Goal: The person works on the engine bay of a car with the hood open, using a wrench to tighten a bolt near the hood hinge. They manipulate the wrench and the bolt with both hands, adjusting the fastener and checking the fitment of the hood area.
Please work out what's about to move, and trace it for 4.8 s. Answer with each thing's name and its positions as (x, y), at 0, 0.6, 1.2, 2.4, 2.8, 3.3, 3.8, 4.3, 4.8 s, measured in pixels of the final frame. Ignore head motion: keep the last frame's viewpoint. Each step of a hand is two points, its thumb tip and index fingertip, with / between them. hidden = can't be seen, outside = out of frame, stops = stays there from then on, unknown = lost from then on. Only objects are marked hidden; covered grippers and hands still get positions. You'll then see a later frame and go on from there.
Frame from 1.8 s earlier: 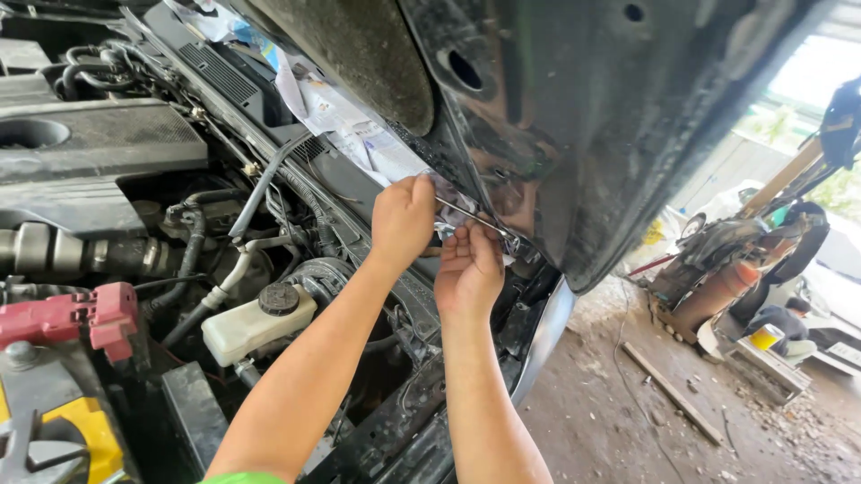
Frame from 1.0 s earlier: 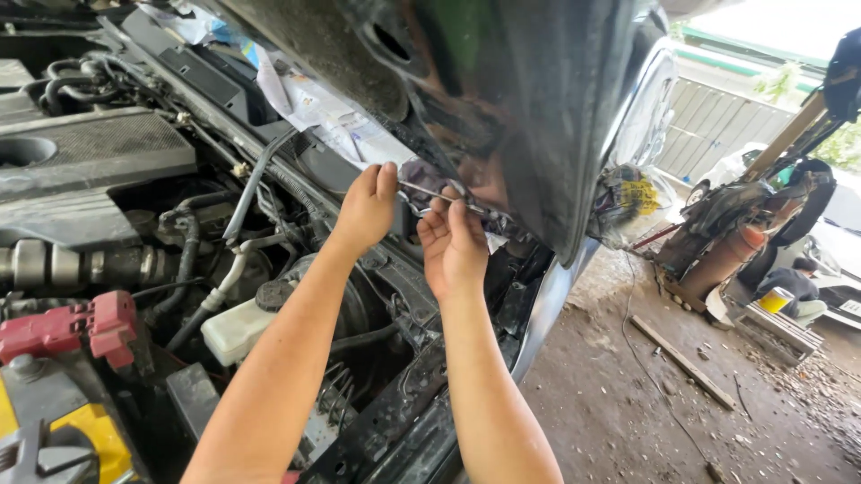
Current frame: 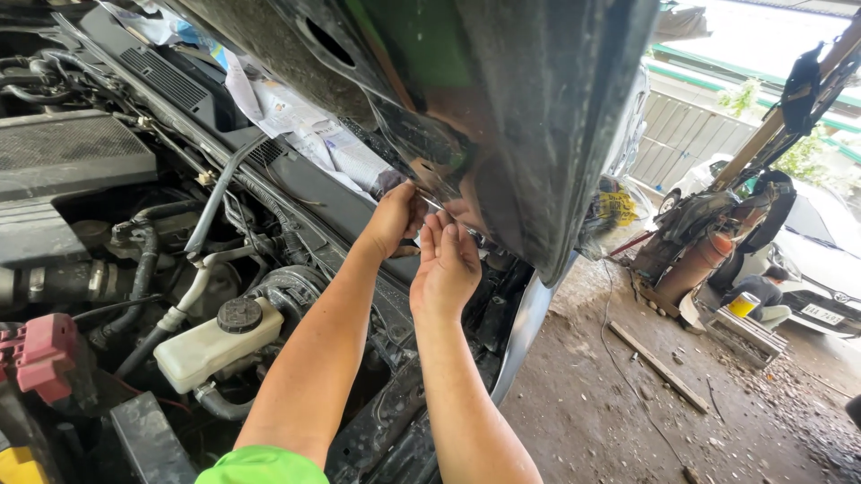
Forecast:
metal socket wrench: (433, 204) (440, 208) (466, 254) hidden hidden (436, 238) (397, 186) (463, 228) (434, 200)
left hand: (409, 179)/(421, 203) (412, 184)/(426, 199) (483, 250)/(473, 236) (452, 204)/(460, 211) (410, 183)/(410, 174) (446, 228)/(432, 217) (404, 173)/(409, 175) (456, 192)/(459, 218) (393, 169)/(396, 177)
right hand: (454, 227)/(451, 216) (439, 235)/(447, 218) (432, 222)/(429, 210) (438, 315)/(438, 312) (440, 312)/(439, 310) (432, 315)/(435, 317) (422, 314)/(426, 311) (415, 323)/(424, 316) (424, 303)/(428, 306)

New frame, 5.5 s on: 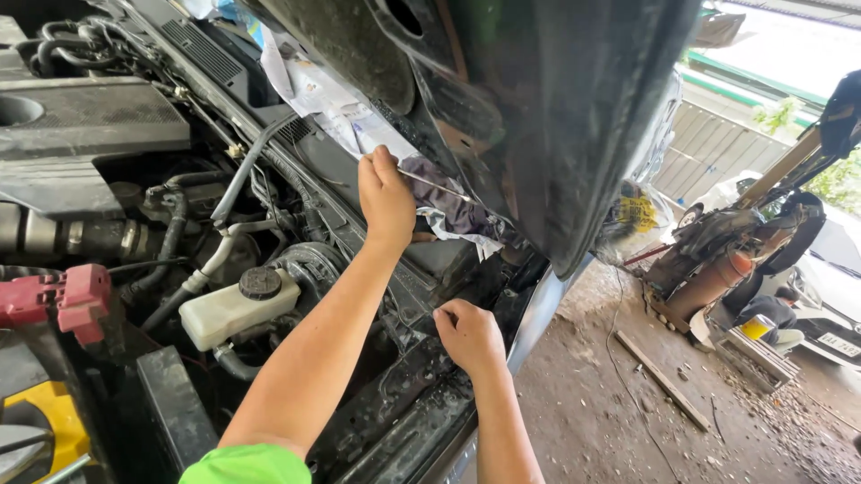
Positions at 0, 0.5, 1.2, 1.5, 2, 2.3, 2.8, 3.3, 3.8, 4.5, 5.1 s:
metal socket wrench: (433, 186) (453, 195) (447, 200) (472, 233) (471, 223) (469, 222) (467, 220) (465, 218) (478, 211) (474, 203) (468, 202)
left hand: (378, 150)/(393, 163) (409, 154)/(426, 170) (405, 158)/(417, 174) (492, 230)/(477, 226) (463, 208)/(461, 205) (431, 173)/(435, 169) (452, 185)/(462, 210) (419, 174)/(436, 201) (450, 188)/(446, 187) (429, 160)/(446, 176) (435, 173)/(438, 178)
right hand: (437, 312)/(441, 312) (433, 313)/(438, 311) (437, 311)/(443, 314) (436, 314)/(445, 313) (438, 329)/(444, 331) (446, 314)/(450, 318) (439, 320)/(444, 324) (445, 327)/(449, 328) (443, 332)/(449, 333) (439, 338)/(445, 337) (443, 329)/(449, 330)

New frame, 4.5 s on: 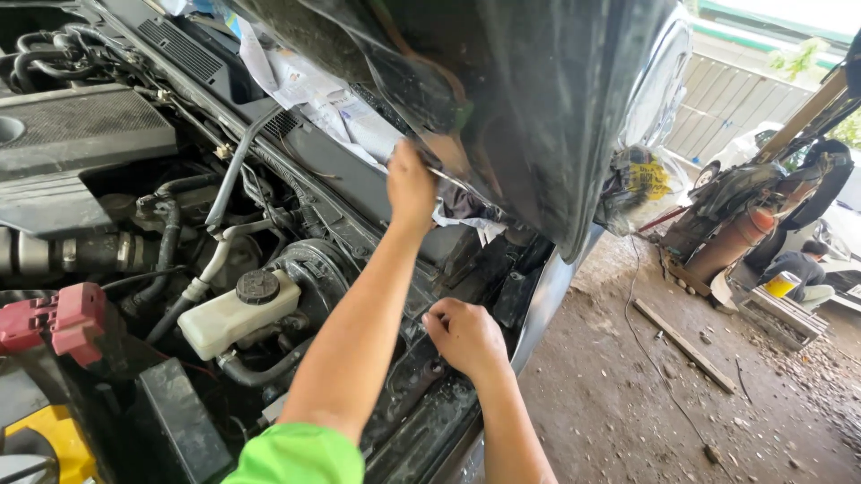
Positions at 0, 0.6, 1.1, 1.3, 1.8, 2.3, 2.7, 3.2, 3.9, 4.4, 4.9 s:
metal socket wrench: (453, 181) (440, 182) (465, 186) (474, 197) (444, 188) (451, 202) (464, 193) (451, 197) (481, 216) (457, 204) (383, 210)
left hand: (402, 141)/(422, 155) (402, 155)/(407, 159) (421, 148)/(439, 169) (448, 157)/(452, 172) (414, 159)/(411, 163) (473, 192)/(455, 185) (437, 159)/(448, 181) (428, 184)/(421, 180) (500, 207)/(477, 197) (414, 178)/(431, 196) (329, 164)/(348, 188)
right hand: (426, 322)/(432, 320) (430, 313)/(437, 313) (432, 314)/(437, 315) (436, 309)/(442, 313) (435, 309)/(440, 309) (435, 310)/(441, 310) (459, 214)/(457, 198) (482, 205)/(465, 194) (500, 217)/(471, 195) (476, 228)/(472, 215) (481, 204)/(482, 206)

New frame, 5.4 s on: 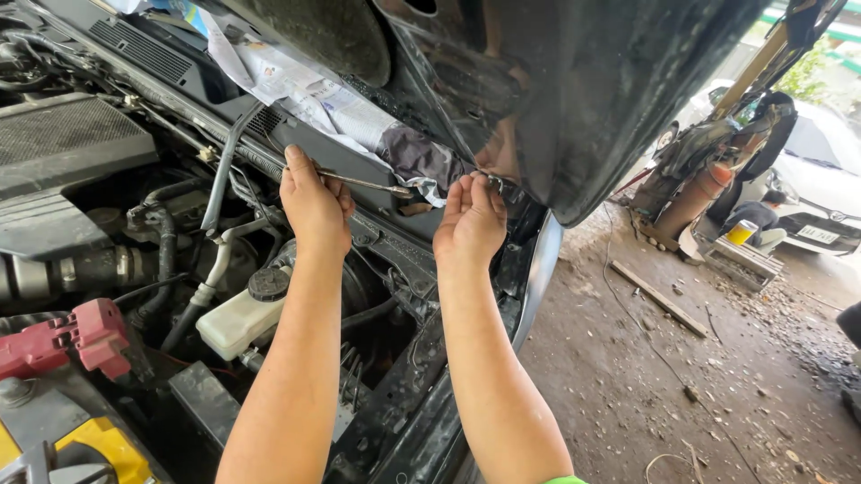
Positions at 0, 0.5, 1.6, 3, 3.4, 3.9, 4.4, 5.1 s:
metal socket wrench: (358, 181) (356, 181) (353, 183) (352, 184) (354, 186) (351, 187) (354, 200) (501, 323)
small metal bolt: (480, 175) (482, 179) (483, 178) (483, 178) (480, 175) (484, 178) (470, 180) (552, 365)
left hand: (290, 147)/(315, 170) (288, 145)/(316, 168) (288, 149)/(313, 173) (288, 149)/(314, 174) (286, 150)/(312, 174) (285, 152)/(312, 176) (287, 156)/(316, 178) (527, 366)/(538, 340)
right hand: (482, 179)/(485, 179) (485, 185)/(485, 180) (492, 189)/(480, 181) (491, 185)/(477, 173) (482, 181)/(483, 178) (489, 181)/(479, 174) (470, 184)/(476, 184) (551, 383)/(563, 354)

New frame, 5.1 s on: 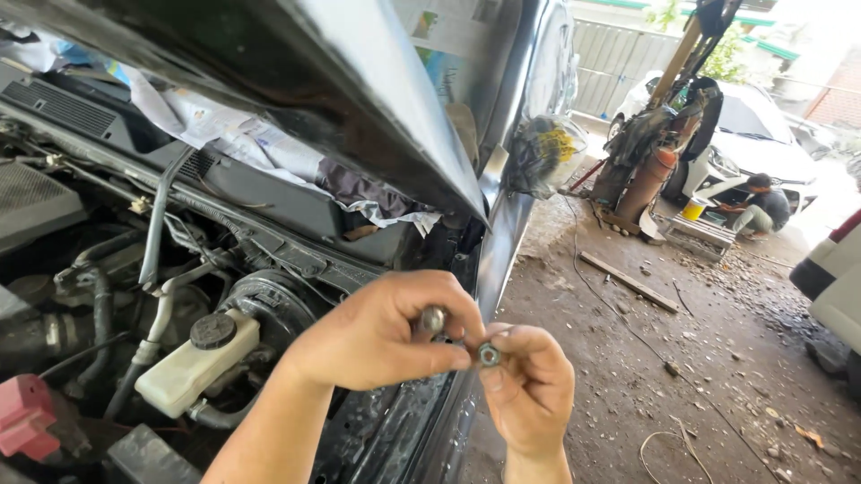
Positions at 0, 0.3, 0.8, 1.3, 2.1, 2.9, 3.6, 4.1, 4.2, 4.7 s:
metal socket wrench: (432, 321) (450, 342) (450, 351) (453, 353) (451, 359) (448, 346) (448, 339) (364, 224) (360, 217) (355, 214)
small metal bolt: (490, 355) (498, 370) (495, 372) (498, 373) (500, 371) (499, 365) (496, 353) (409, 225) (412, 219) (424, 193)
left hand: (461, 360)/(469, 333) (485, 378)/(491, 353) (480, 383)/(492, 360) (485, 382)/(497, 360) (481, 381)/(497, 359) (464, 364)/(482, 348) (468, 364)/(473, 343) (389, 233)/(378, 232) (384, 226)/(373, 226) (379, 223)/(370, 223)
right hand: (495, 373)/(503, 344) (496, 386)/(518, 358) (496, 382)/(517, 360) (501, 389)/(512, 355) (516, 384)/(515, 358) (524, 375)/(509, 357) (527, 352)/(507, 340) (426, 233)/(421, 231) (422, 209)/(414, 209) (430, 198)/(421, 196)

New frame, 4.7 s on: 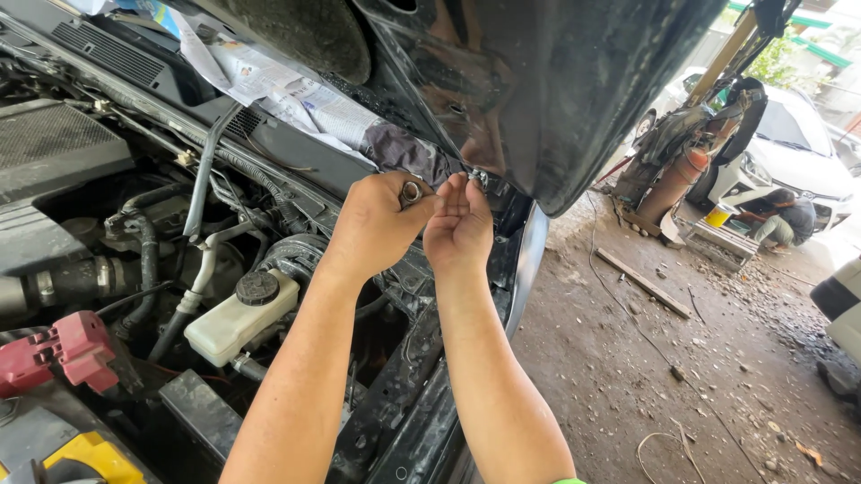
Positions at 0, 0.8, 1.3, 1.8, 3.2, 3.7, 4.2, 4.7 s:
metal socket wrench: (409, 192) (409, 194) (409, 193) (409, 194) (409, 194) (410, 198) (412, 231) (388, 248)
left hand: (433, 203)/(422, 202) (432, 203)/(417, 206) (432, 203)/(419, 206) (434, 205)/(417, 208) (431, 204)/(421, 202) (434, 208)/(424, 210) (437, 233)/(426, 227) (416, 248)/(405, 240)

